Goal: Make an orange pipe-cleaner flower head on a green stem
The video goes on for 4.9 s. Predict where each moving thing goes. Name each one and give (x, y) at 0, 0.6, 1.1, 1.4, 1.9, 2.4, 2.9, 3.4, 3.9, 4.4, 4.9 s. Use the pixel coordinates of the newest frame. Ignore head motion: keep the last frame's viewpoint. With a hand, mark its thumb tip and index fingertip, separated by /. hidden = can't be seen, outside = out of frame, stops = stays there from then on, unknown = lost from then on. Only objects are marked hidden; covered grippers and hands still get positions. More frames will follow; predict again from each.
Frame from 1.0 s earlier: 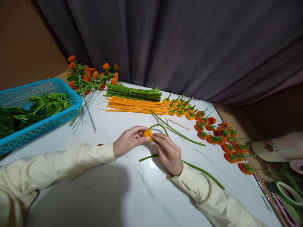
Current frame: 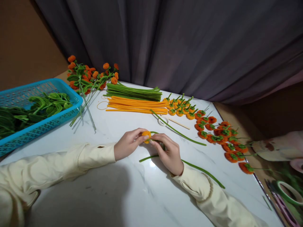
left hand: (148, 136)/(149, 135) (148, 142)/(153, 134) (147, 143)/(154, 136) (146, 142)/(152, 136) (146, 141)/(153, 136) (147, 138)/(154, 130) (147, 140)/(154, 133) (150, 137)/(153, 131) stops
right hand: (154, 142)/(150, 140) (154, 140)/(153, 139) (157, 146)/(149, 143) (154, 145)/(152, 142) (151, 150)/(149, 153) (155, 150)/(154, 154) (148, 148)/(148, 151) (151, 146)/(152, 150) (150, 142)/(149, 145) (150, 143)/(150, 140) (150, 143)/(151, 141)

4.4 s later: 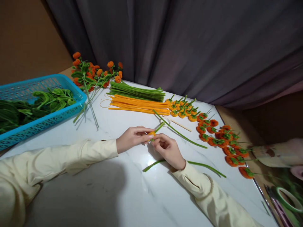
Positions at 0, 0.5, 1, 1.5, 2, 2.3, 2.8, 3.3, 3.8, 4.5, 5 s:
left hand: (152, 136)/(155, 132) (153, 136)/(155, 132) (153, 137)/(155, 131) (152, 136)/(154, 131) (153, 137)/(155, 133) (152, 136)/(155, 133) (153, 137)/(155, 134) (151, 138)/(156, 135) (148, 141)/(155, 134) stops

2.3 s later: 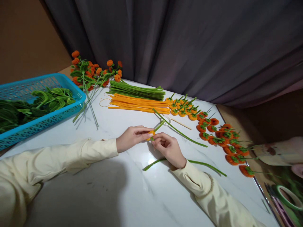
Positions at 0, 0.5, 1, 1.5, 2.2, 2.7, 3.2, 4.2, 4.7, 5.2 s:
orange pipe-cleaner flower head with green stem: (152, 134) (152, 134) (152, 135) (148, 136) (149, 138) (150, 137) (148, 136) (146, 132) stops
left hand: (152, 135)/(155, 131) (153, 136)/(156, 133) (152, 137)/(156, 134) (148, 140)/(155, 133) (148, 140)/(157, 134) (148, 139)/(156, 133) (147, 138)/(156, 131) (146, 134)/(151, 128) stops

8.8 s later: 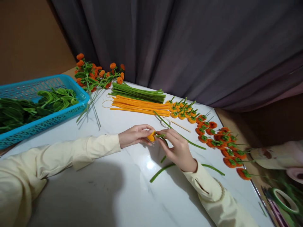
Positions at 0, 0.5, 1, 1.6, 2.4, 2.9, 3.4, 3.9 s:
left hand: (154, 131)/(156, 132) (156, 134)/(155, 134) (154, 127)/(154, 133) (155, 132)/(160, 135) (156, 135)/(157, 142) (155, 134)/(158, 140) (152, 133)/(153, 143) (152, 134)/(157, 139)
right hand: (160, 139)/(156, 135) (157, 139)/(156, 136) (161, 144)/(155, 140) (159, 144)/(154, 144) (158, 143)/(154, 144) (156, 143)/(153, 144) (155, 141)/(153, 143) (156, 141)/(153, 143)

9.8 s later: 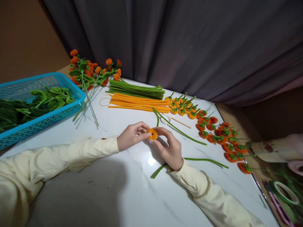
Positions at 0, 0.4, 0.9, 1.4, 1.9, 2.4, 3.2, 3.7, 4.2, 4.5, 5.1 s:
orange pipe-cleaner flower head with green stem: (152, 134) (152, 134) (152, 134) (152, 134) (152, 134) (152, 131) (151, 131) (149, 132) (149, 133) (149, 133) (148, 139)
left hand: (152, 134)/(151, 131) (151, 133)/(151, 131) (151, 133)/(151, 131) (151, 134)/(151, 131) (151, 134)/(150, 130) (151, 131)/(150, 129) (151, 129)/(152, 127) (152, 132)/(156, 127) (150, 133)/(157, 127) (150, 134)/(156, 128) (149, 138)/(154, 138)
right hand: (153, 139)/(156, 130) (153, 139)/(156, 130) (153, 139)/(156, 130) (153, 139)/(156, 130) (153, 139)/(156, 129) (154, 138)/(157, 128) (157, 140)/(153, 133) (157, 140)/(154, 133) (154, 139)/(152, 135) (154, 141)/(152, 135) (162, 142)/(155, 130)

